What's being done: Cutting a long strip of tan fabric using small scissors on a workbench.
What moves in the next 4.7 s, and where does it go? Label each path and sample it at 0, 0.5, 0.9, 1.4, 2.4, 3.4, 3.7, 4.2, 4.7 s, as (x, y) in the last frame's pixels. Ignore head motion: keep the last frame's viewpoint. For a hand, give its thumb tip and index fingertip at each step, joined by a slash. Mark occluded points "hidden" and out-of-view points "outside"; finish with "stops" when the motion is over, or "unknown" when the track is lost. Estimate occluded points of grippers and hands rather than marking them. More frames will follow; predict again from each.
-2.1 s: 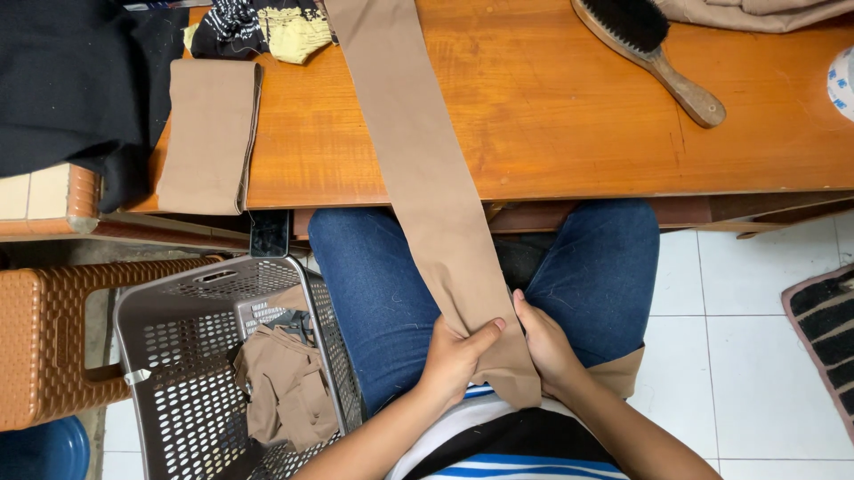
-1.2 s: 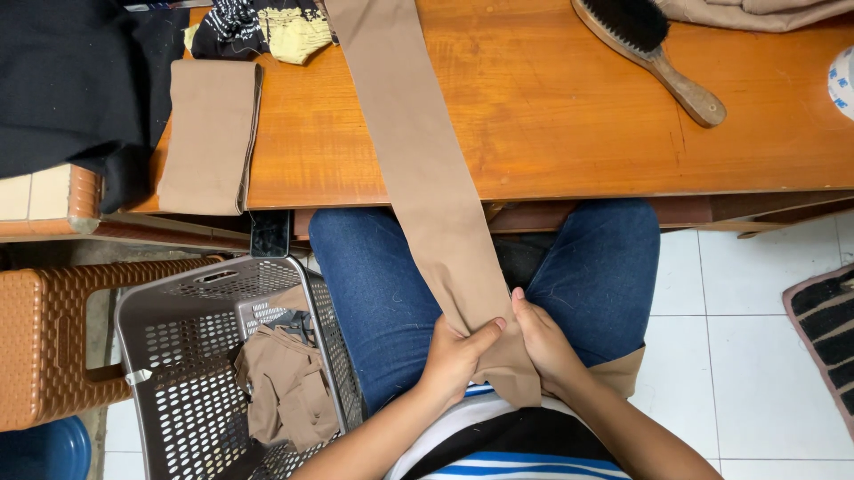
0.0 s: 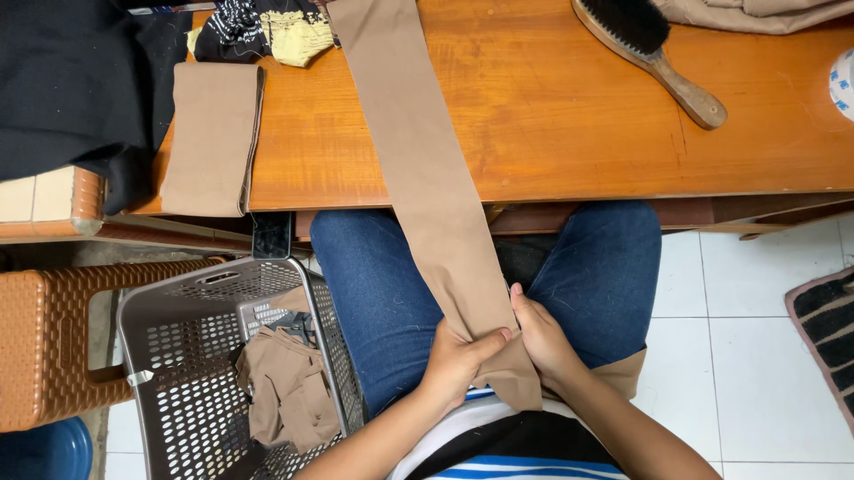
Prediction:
left hand: (510, 332)/(507, 305) (504, 324)/(504, 300) (502, 325)/(500, 298) (504, 325)/(502, 300) (503, 325)/(504, 302) (493, 319)/(492, 294) stops

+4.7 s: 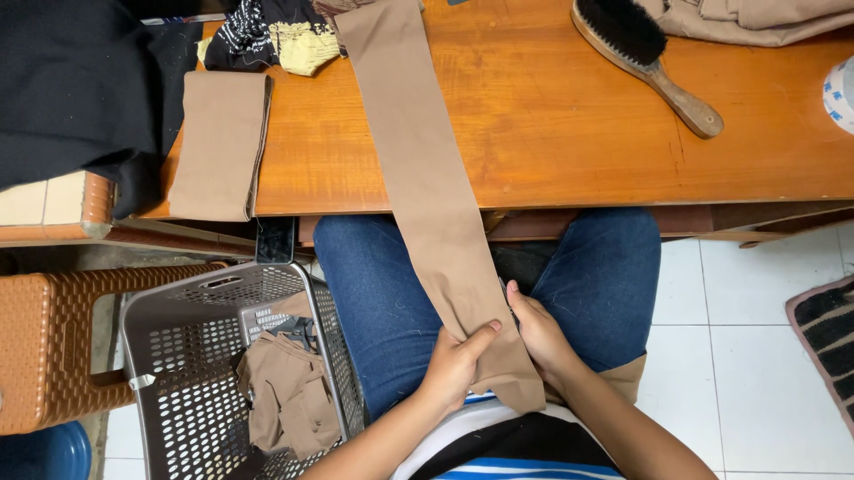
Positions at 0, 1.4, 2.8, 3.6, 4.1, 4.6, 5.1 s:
long tan fabric strip: (438, 221) (445, 231) (451, 259) (454, 255) stops
left hand: (497, 323)/(494, 298) (480, 295)/(489, 283) (506, 341)/(513, 316) (516, 332)/(513, 322) stops
right hand: (511, 282)/(481, 300) (550, 319)/(522, 340) (509, 350)/(507, 339) (538, 327)/(525, 359) (537, 325)/(533, 372) (534, 323)/(535, 380) (533, 323)/(531, 374)

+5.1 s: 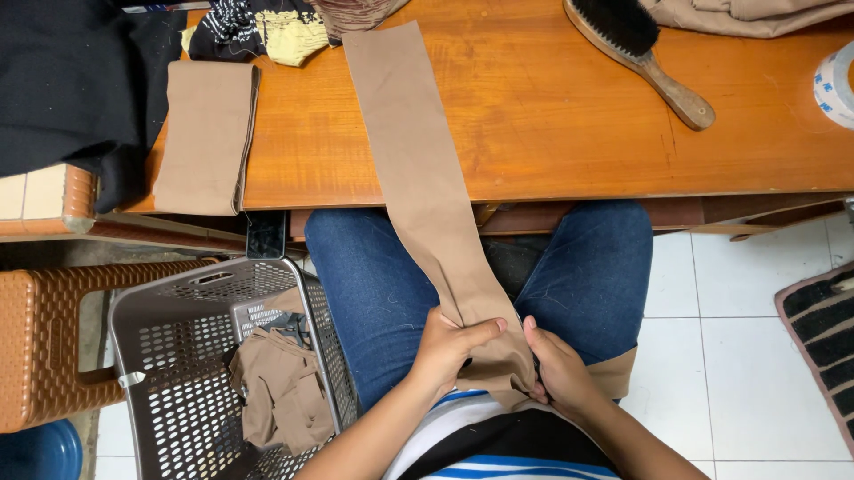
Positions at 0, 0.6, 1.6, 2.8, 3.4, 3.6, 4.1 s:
right hand: (525, 316)/(523, 367) (525, 316)/(525, 363) (525, 310)/(515, 347) (523, 308)/(514, 348) (522, 309)/(511, 346) (523, 309)/(513, 346) (522, 310)/(499, 339)

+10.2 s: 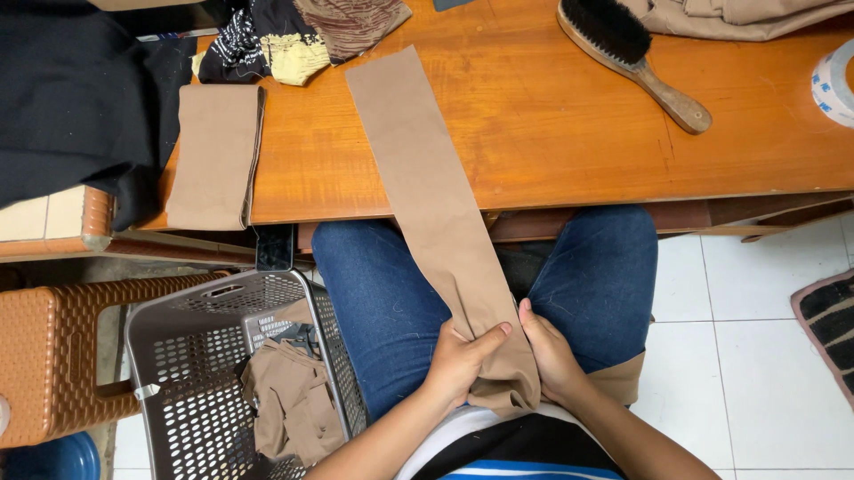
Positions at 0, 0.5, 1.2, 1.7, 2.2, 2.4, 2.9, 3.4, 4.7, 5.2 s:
left hand: (508, 326)/(508, 312) (508, 326)/(509, 311) (508, 326)/(507, 309) (509, 328)/(508, 309) (509, 329)/(508, 308) (509, 330)/(509, 310) (509, 330)/(508, 309) (510, 331)/(509, 310) (477, 325)/(431, 292) unknown
right hand: (524, 302)/(492, 313) (523, 301)/(493, 318) (522, 300)/(491, 314) (521, 293)/(495, 304) (521, 291)/(491, 304) (520, 290)/(488, 303) (519, 291)/(485, 303) (520, 289)/(490, 301) (498, 324)/(483, 310) (502, 317)/(492, 300)

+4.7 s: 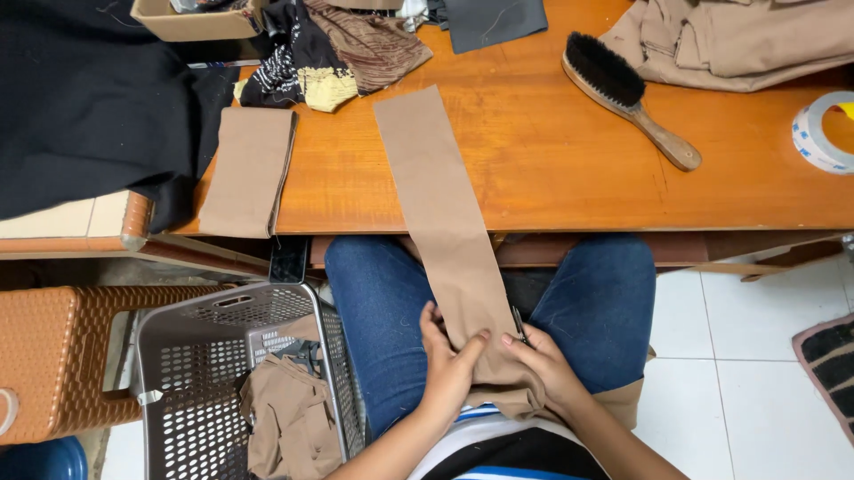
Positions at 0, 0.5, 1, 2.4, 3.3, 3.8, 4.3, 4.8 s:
long tan fabric strip: (466, 284) (469, 285) (475, 294) (478, 282) (484, 407) (464, 410) (461, 447) (475, 434)
small black scissors: (520, 328) (523, 318) (526, 318) (531, 320) (568, 429) (551, 438) (548, 455) (551, 468)
right hand: (502, 338)/(488, 324) (506, 331)/(496, 316) (507, 325)/(509, 309) (514, 334)/(510, 320) (534, 440)/(520, 401) (538, 446)/(520, 423) (556, 421)/(518, 416) (550, 423)/(531, 468)

